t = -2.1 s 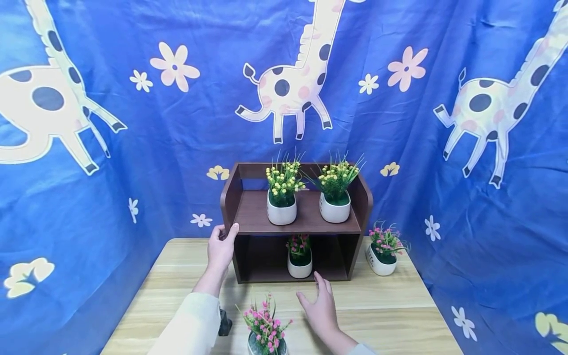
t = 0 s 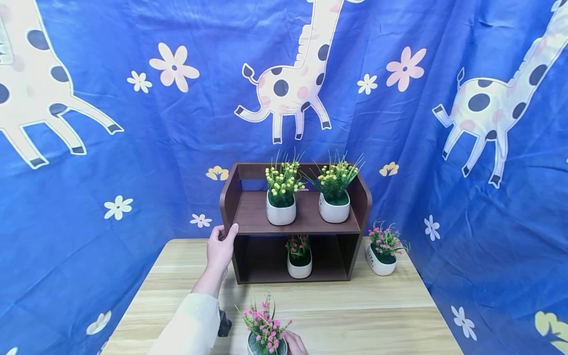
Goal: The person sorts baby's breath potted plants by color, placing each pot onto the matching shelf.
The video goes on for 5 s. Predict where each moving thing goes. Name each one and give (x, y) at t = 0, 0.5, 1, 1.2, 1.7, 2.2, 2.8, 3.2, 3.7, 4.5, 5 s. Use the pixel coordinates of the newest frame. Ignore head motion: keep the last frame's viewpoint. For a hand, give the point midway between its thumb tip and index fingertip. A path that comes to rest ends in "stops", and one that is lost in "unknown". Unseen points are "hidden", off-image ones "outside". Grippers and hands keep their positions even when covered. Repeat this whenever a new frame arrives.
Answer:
white pot with pink flowers: (267, 336) (267, 336) (268, 328) (269, 315) (272, 292) (272, 282) (269, 274) (268, 268) (267, 266) (266, 262) (266, 262)

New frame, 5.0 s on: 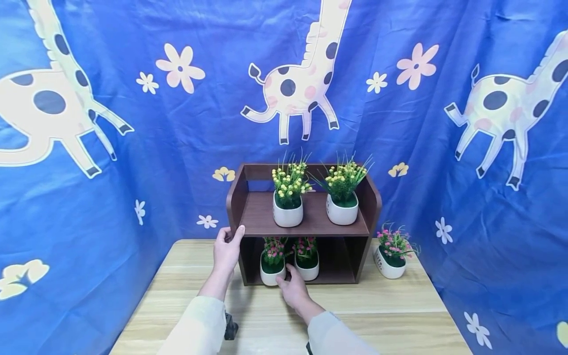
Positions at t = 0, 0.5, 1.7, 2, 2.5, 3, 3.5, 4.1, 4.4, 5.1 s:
white pot with pink flowers: (391, 255) (391, 255) (391, 255) (391, 255) (391, 255) (392, 253) (392, 251) (392, 255) (392, 260) (388, 276)
right hand: (267, 272) (274, 281) (354, 292) (373, 285) (390, 274) (386, 264) (383, 264) (382, 268) (383, 271) (380, 287)

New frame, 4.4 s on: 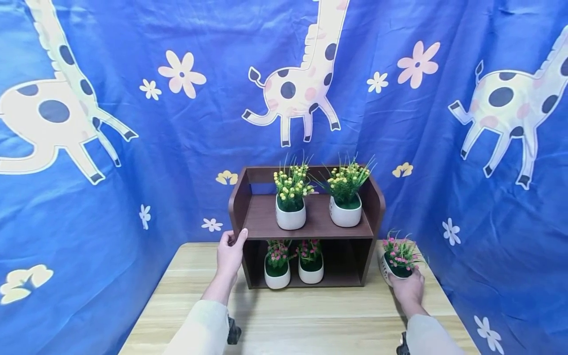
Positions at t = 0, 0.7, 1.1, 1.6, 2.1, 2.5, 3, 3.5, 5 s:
white pot with pink flowers: (398, 262) (394, 278) (385, 289) (367, 295) (353, 286) (349, 276) (347, 271) (346, 267) hidden
right hand: (389, 273) (386, 290) (375, 300) (355, 305) (336, 296) (334, 285) (334, 280) (335, 278) unknown

